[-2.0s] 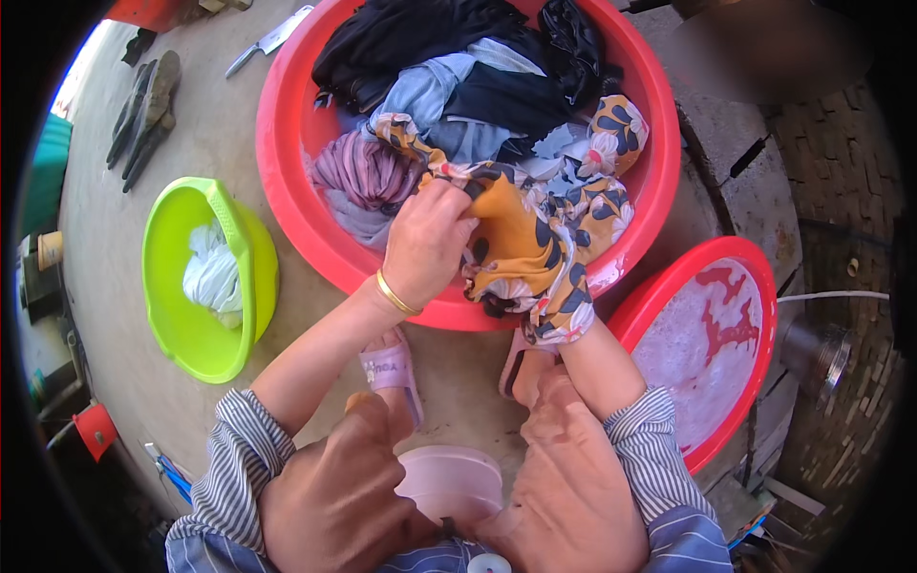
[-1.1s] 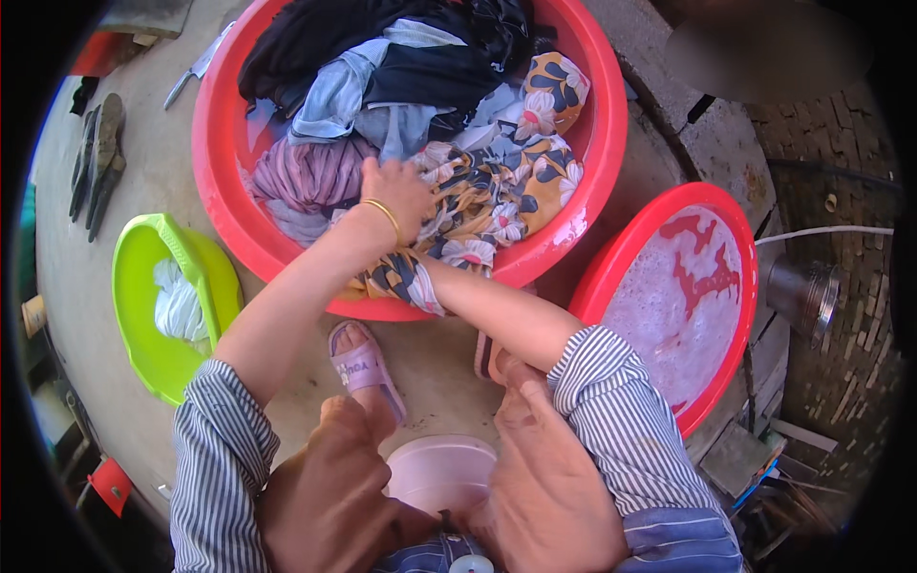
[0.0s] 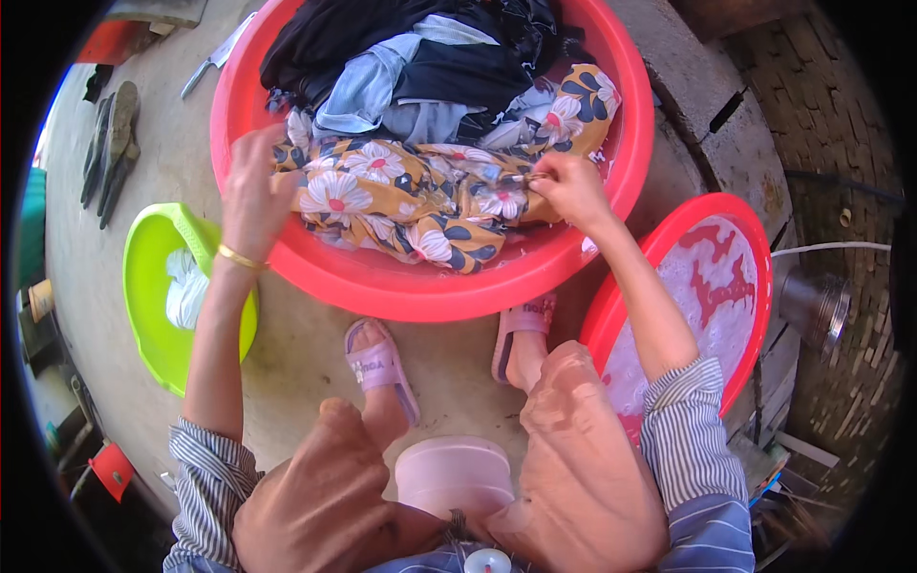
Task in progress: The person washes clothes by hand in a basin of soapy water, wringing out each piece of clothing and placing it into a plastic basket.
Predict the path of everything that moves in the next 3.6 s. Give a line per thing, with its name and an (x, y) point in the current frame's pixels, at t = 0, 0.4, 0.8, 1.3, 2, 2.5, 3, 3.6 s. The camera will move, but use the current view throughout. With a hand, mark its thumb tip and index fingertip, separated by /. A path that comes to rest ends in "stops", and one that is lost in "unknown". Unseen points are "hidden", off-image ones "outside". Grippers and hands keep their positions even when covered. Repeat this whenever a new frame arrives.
orange floral garment: (437, 193) (436, 200) (419, 189) (446, 176) (453, 208) hidden hidden (476, 188)
left hand: (295, 175)/(285, 133) (385, 243)/(394, 231) (432, 232)/(447, 223) (438, 217)/(456, 203) (375, 305)/(376, 292) unknown
right hand: (538, 184)/(542, 179) (612, 201)/(609, 194) (468, 203)/(458, 197) (490, 206)/(482, 197) (568, 266)/(561, 260) unknown

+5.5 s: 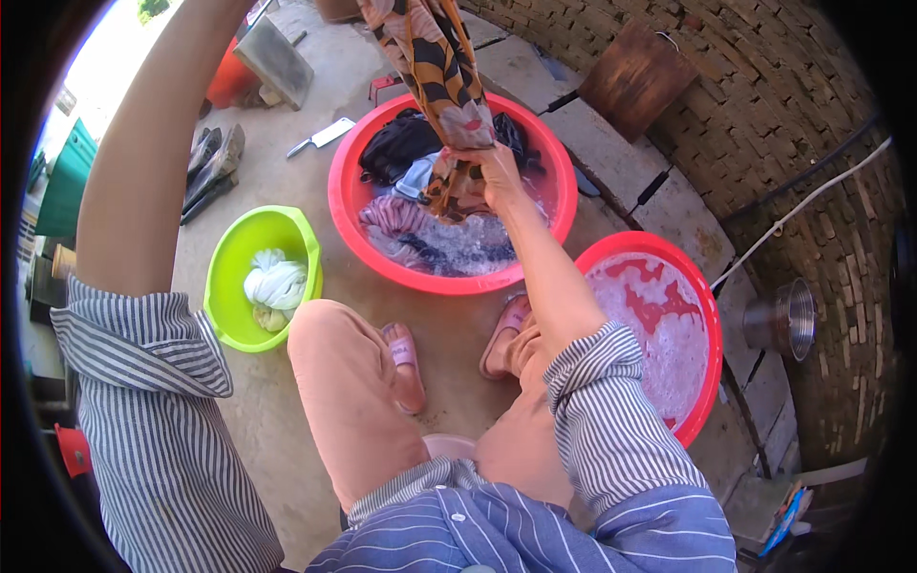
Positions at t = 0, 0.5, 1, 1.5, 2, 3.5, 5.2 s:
orange floral garment: (441, 93) (446, 239) (457, 241) (387, 132) (414, 143) (453, 188) (314, 276)
small light grey cloth: (525, 202) (525, 202) (525, 202) (525, 202) (525, 202) hidden (461, 212)
left hand: outside (383, 228)/(378, 209) (418, 201)/(419, 199) (426, 166)/(445, 214) (410, 132)/(459, 130) (498, 221)/(463, 202) (465, 188)/(480, 206)
right hand: (456, 156)/(457, 139) (489, 244)/(497, 237) (499, 241)/(495, 231) (492, 143)/(473, 107) (525, 112)/(500, 114) (464, 167)/(474, 160) (450, 214)/(463, 208)

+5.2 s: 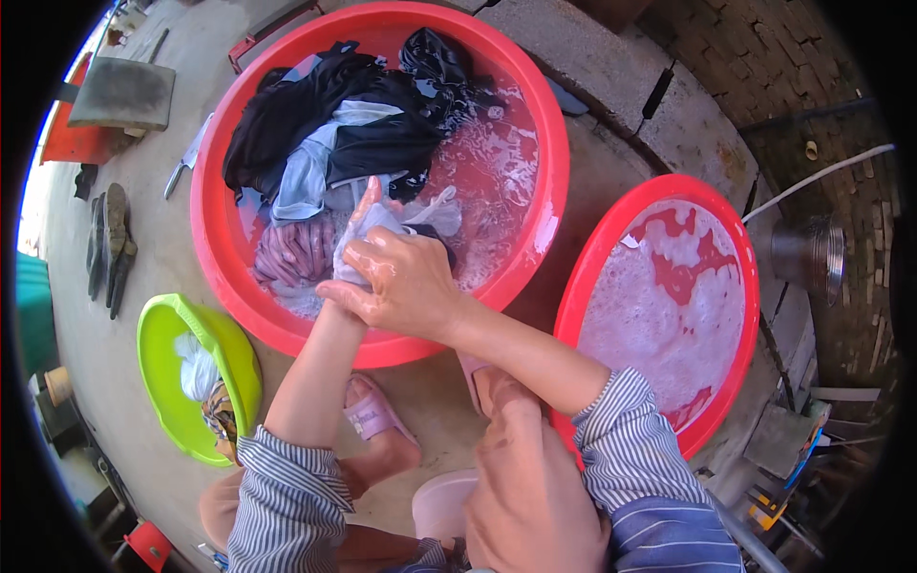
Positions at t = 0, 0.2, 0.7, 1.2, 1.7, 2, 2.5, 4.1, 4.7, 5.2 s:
small light grey cloth: (375, 236) (398, 245) (422, 208) (388, 231) (420, 216) (429, 240) (415, 282) (361, 280) (203, 284) (237, 359)
small pink cloth: hidden hidden (499, 181) (499, 181) (499, 181) (499, 181) (499, 181) (499, 181) (474, 187) (466, 189)
left hand: (369, 190)/(405, 214) (396, 206)/(408, 210) (400, 243)/(377, 219) (375, 185)/(413, 187) (379, 214)/(401, 213) (382, 241)/(385, 249) (368, 241)/(421, 236) (357, 232)/(388, 215) (210, 276)/(199, 258) (247, 281)/(252, 264)
right hand: (345, 283)/(367, 258) (399, 207)/(415, 206) (457, 207)/(464, 199) (364, 275)/(379, 244) (445, 205)/(455, 197) (473, 237)/(470, 228) (432, 285)/(404, 276) (329, 309)/(362, 276) (414, 162)/(424, 144) (478, 158)/(481, 159)

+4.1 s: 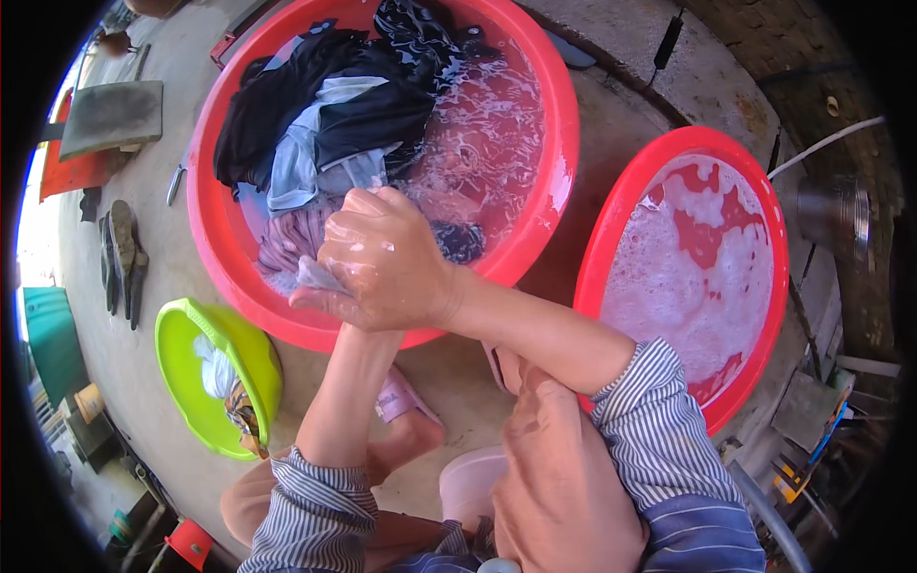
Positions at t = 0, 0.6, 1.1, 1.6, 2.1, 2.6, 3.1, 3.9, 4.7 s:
small light grey cloth: (324, 278) (183, 297) (218, 367) stops
small pink cloth: (456, 175) (462, 161) (465, 155) (398, 200) (445, 190) (443, 197) (365, 243) (438, 179) (440, 186)
left hand: (343, 216)/(376, 193) (206, 281)/(194, 265) (243, 279)/(248, 261) (368, 158)/(401, 152) (394, 168)/(419, 166) (368, 196)/(374, 212) (365, 175)/(394, 167) (390, 182)/(429, 198) (368, 182)/(429, 151)
right hand: (310, 305)/(343, 265) (393, 134)/(407, 112) (475, 121)/(478, 121) (375, 203)/(385, 179) (456, 139)/(470, 141) (468, 160)/(471, 159) (342, 251)/(374, 231) (465, 140)/(466, 136) (493, 119)/(431, 139)

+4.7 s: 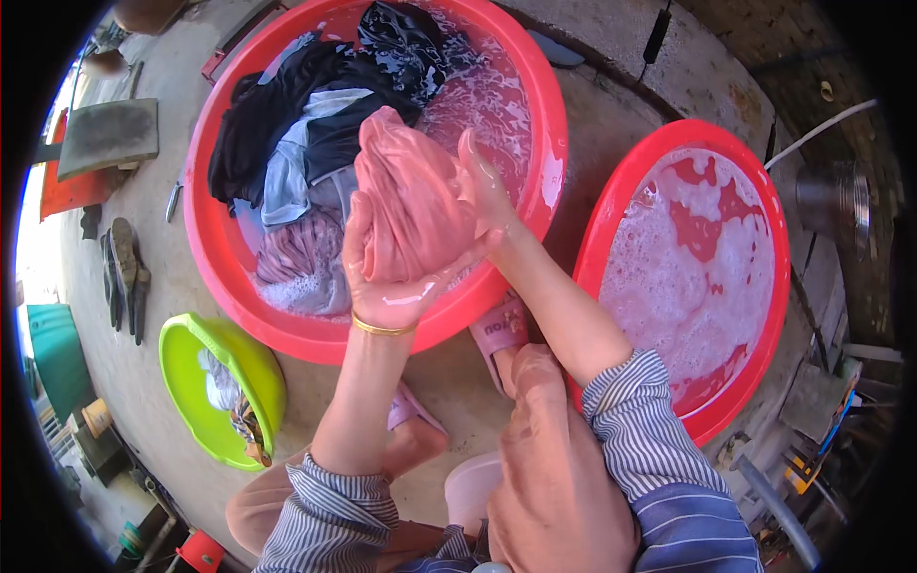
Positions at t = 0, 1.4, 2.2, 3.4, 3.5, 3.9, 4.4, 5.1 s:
small pink cloth: (410, 201) (226, 416) stops
small dark navy cloth: hidden (431, 232) (447, 212) (430, 210) (410, 221) (373, 262) (344, 265) (201, 340)
left hand: (344, 199)/(404, 163) (200, 408)/(183, 384) (396, 300)/(398, 282) (346, 237)/(364, 239) (345, 231)/(372, 236) (328, 216)/(389, 214) (330, 228)/(346, 227) (175, 332)/(188, 324)
right hand: (469, 126)/(409, 149) (439, 242)/(426, 230) (473, 197)/(472, 190) (469, 212)/(459, 195) (457, 214)/(447, 202) (354, 293)/(358, 240) (301, 298)/(321, 264) (332, 235)/(337, 225)

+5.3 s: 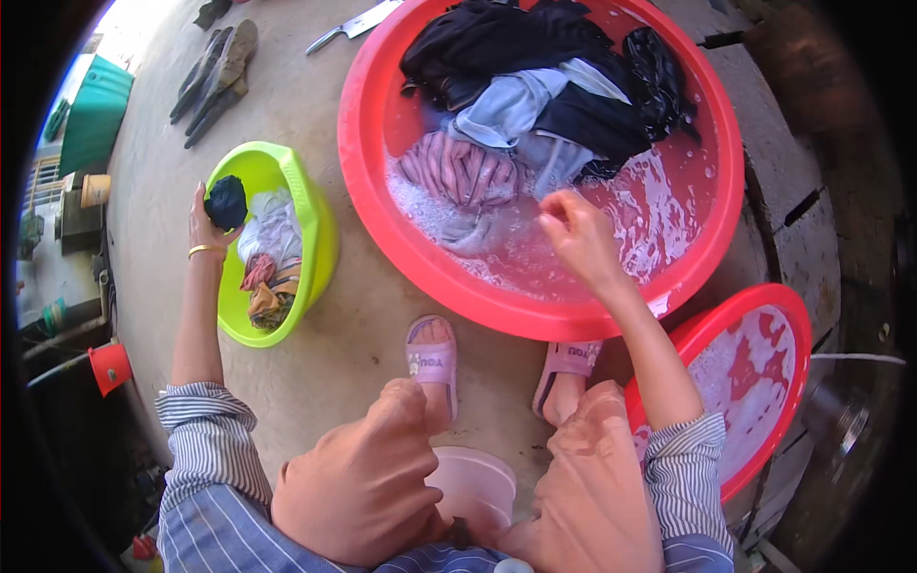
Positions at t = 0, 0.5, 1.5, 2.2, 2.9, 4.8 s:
small dark navy cloth: (225, 203) (275, 199) stops
pink striped garment: (461, 170) (490, 197) (620, 194) (620, 181) (603, 179) (600, 240)
left hand: (201, 188)/(218, 189) (414, 183)/(421, 153) (560, 120)/(557, 127) (547, 225)/(553, 211) (563, 106)/(564, 108) (590, 314)/(601, 306)
right hand: (545, 215)/(546, 205) (561, 220)/(561, 220) (759, 190)/(745, 195) (633, 243)/(637, 239) (634, 173)/(642, 139) (540, 256)/(528, 240)

